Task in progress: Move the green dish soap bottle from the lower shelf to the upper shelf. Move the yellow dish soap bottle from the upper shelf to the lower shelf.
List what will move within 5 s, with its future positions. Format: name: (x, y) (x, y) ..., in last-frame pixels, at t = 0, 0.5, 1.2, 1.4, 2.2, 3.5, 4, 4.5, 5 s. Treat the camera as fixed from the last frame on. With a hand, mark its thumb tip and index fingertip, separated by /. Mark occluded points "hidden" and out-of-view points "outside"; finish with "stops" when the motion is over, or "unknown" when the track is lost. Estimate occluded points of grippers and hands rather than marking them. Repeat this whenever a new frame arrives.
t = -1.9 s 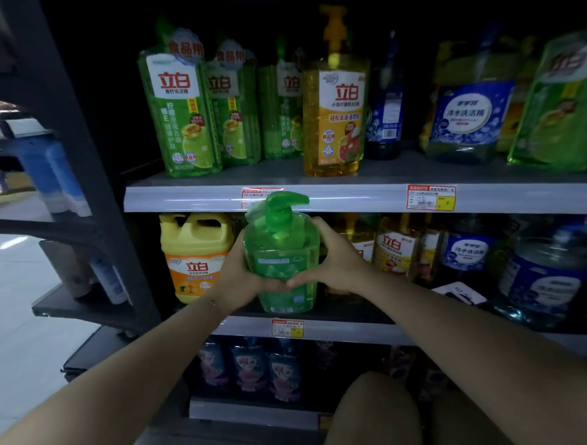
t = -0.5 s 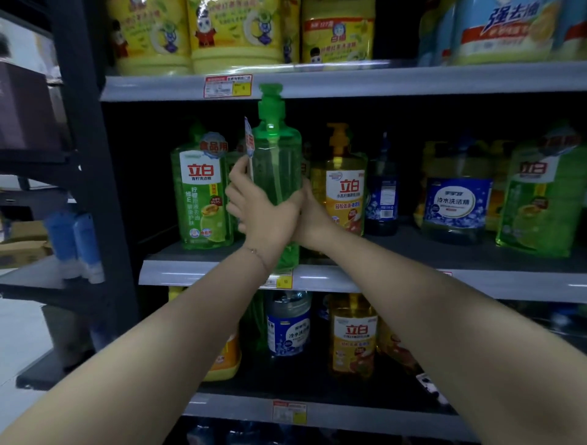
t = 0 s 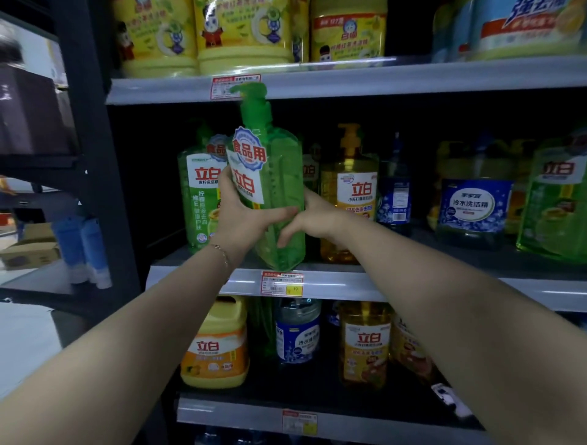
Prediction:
green dish soap pump bottle: (271, 184) (261, 187) (270, 192) (268, 191) (268, 200) stops
yellow dish soap pump bottle: (349, 200) (349, 200) (349, 200) (349, 200) (350, 200) (421, 205) (409, 313) (334, 360) (313, 350)
left hand: (293, 213)/(249, 168) (295, 208)/(230, 172) (293, 199)/(242, 176) (286, 205)/(242, 180) (356, 222)/(329, 192) (425, 257)/(392, 200) (403, 354)/(382, 303) (327, 396)/(313, 352) (312, 375)/(299, 339)
right hand: (276, 248)/(271, 196) (276, 236)/(274, 179) (280, 215)/(297, 178) (285, 214)/(288, 191) (357, 211)/(363, 197) (422, 248)/(432, 168) (416, 354)/(419, 278) (337, 392)/(346, 333) (317, 366)/(327, 326)

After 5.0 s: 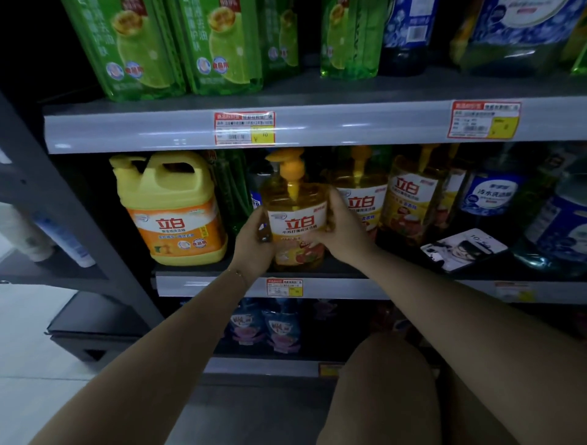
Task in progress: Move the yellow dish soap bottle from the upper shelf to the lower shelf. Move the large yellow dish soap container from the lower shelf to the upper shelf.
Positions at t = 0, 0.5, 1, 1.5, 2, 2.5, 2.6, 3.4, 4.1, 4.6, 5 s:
yellow dish soap pump bottle: (295, 218) (303, 216) (309, 213) stops
large yellow dish soap jug: (172, 211) (172, 211) (172, 211) (156, 207) (140, 220) (133, 207) (137, 212) outside outside outside outside
clear pump bottle with blue label: (523, 18) (523, 18) (523, 18) (523, 18) (523, 18) (523, 18) (523, 18) (523, 18) (523, 18) outside (530, 1)
left hand: (295, 244)/(279, 210) (300, 240)/(279, 212) (263, 257)/(253, 238) (179, 240)/(143, 215) (175, 261)/(145, 221) (171, 249)/(127, 188) (179, 253)/(135, 187) (450, 90)/outside outside outside outside
right hand: (300, 235)/(312, 193) (308, 228)/(328, 206) (266, 238)/(268, 227) (173, 224)/(200, 179) (175, 249)/(186, 185) (189, 232)/(203, 151) (200, 236)/(213, 152) outside outside outside (505, 5)/outside

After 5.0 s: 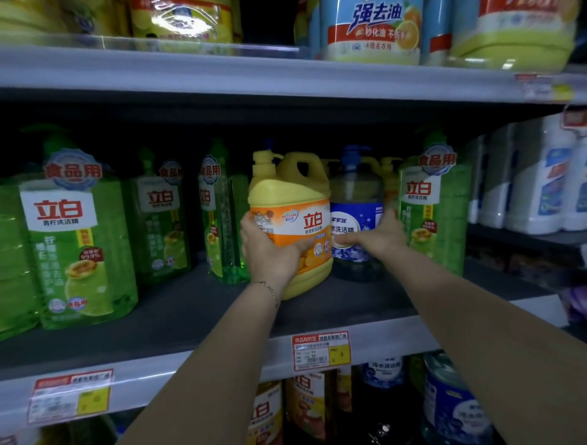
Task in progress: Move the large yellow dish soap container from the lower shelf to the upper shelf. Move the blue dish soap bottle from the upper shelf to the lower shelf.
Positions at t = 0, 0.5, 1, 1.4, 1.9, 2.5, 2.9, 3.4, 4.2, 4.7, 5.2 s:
large yellow dish soap jug: (291, 225) (291, 222) (292, 219) (294, 232) (297, 248) stops
clear pump bottle with blue label: (356, 220) (363, 220) (351, 221) (328, 214) (316, 278) (308, 418) (302, 443) (307, 433) (299, 424) stops
left hand: (315, 238)/(257, 208) (313, 236)/(255, 205) (314, 245)/(253, 207) (327, 304)/(307, 236) outside/(294, 305) outside/(286, 416) outside/(286, 441) outside/(288, 429) outside/(274, 405) outside outside
right hand: (329, 239)/(369, 220) (341, 239)/(380, 206) (343, 266)/(378, 203) (331, 298)/(376, 192) (337, 441)/(358, 258) outside/(336, 386) outside/(318, 405) outside/(322, 394) outside/(313, 408) outside outside/(206, 419)

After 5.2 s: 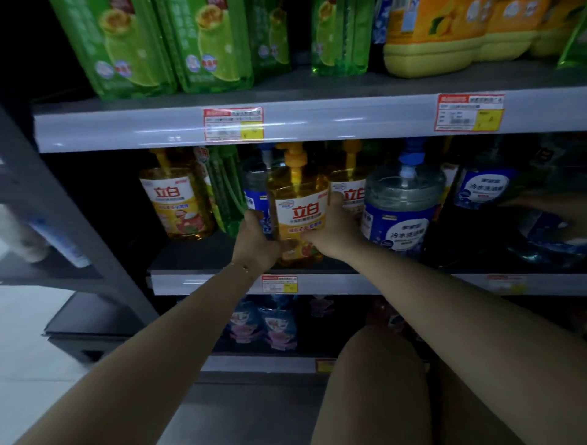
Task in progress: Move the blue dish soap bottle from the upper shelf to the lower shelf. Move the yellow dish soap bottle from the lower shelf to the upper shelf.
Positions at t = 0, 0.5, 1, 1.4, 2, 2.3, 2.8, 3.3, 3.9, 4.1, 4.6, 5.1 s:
yellow dish soap pump bottle: (299, 211) (274, 213) (209, 216) (206, 223) stops
clear pump bottle with blue label: (260, 195) (260, 195) (260, 195) (260, 195) (274, 186) (274, 193) (307, 210) (491, 228) (556, 204) (523, 204) (484, 193) (479, 198)
left hand: (296, 243)/(269, 217) (292, 242)/(259, 206) (222, 236)/(175, 217) (276, 234)/(261, 202) (291, 215)/(257, 193) (298, 221)/(259, 197) (330, 247)/(288, 204) (482, 274)/(420, 204) (546, 247)/(502, 195) (521, 241)/(480, 196) (477, 228)/(436, 186) (504, 253)/(517, 220)
right hand: (298, 231)/(318, 194) (282, 234)/(295, 203) (232, 249)/(237, 215) (283, 212)/(301, 177) (279, 206)/(294, 182) (277, 218)/(296, 176) (308, 244)/(326, 166) (472, 259)/(485, 167) (541, 237)/(586, 160) (512, 232)/(548, 169) (474, 215)/(498, 183) (536, 221)/(554, 229)

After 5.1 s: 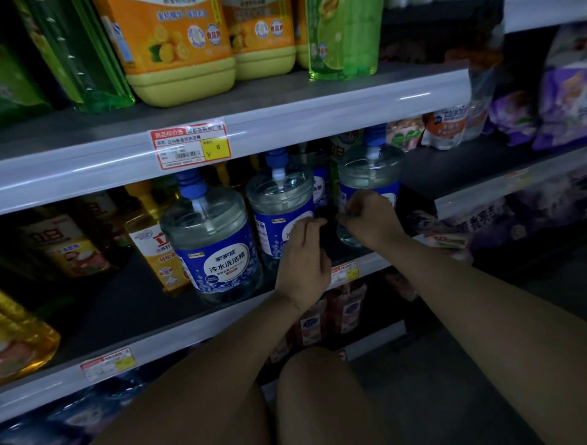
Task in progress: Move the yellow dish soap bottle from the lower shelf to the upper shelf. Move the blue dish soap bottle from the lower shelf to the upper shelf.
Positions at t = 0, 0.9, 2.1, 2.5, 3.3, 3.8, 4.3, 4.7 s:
clear pump bottle with blue label: (371, 184) (329, 186) (334, 190) (333, 191) (337, 190) (331, 198) stops
green dish soap pump bottle: (343, 156) (343, 156) (381, 169) (384, 174) (419, 188) (410, 177) (384, 159) (328, 86)
left hand: (318, 253)/(320, 219) (357, 233)/(364, 182) (334, 222)/(357, 191) (333, 231)/(356, 193) (352, 228)/(366, 184) (400, 214)/(370, 146) (389, 206)/(357, 131) (357, 140)/(293, 28)
right hand: (337, 215)/(349, 219) (365, 220)/(351, 207) (363, 196)/(383, 167) (366, 187)/(390, 160) (388, 219)/(425, 192) (395, 210)/(430, 154) (386, 184)/(413, 106) (339, 91)/(369, 6)

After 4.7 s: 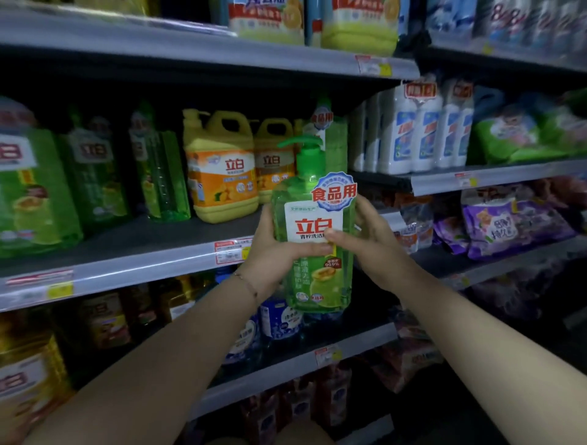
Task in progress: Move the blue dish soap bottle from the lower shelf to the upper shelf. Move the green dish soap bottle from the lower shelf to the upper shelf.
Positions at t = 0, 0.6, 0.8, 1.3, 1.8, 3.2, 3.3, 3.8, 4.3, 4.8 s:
large yellow dish soap jug: (221, 168) (221, 168) (221, 168) (221, 168) (221, 168) (239, 166) (250, 165) (264, 160) stops
green dish soap pump bottle: (315, 234) (200, 159) (161, 146) (120, 167) (114, 172) (104, 168) stops
left hand: (329, 256)/(299, 204) (216, 187)/(177, 128) (176, 174)/(132, 111) (129, 186)/(94, 132) (122, 188)/(61, 147) (229, 189)/(213, 175) (235, 188)/(223, 176) (207, 186)/(206, 177) (190, 191)/(184, 179) (189, 184)/(185, 182)
right hand: (320, 235)/(333, 196) (194, 147)/(224, 108) (151, 164)/(182, 109) (117, 177)/(142, 131) (102, 178)/(144, 163) (237, 199)/(235, 172) (242, 200)/(242, 175) (225, 183)/(227, 167) (189, 175)/(219, 151) (181, 175)/(218, 152)

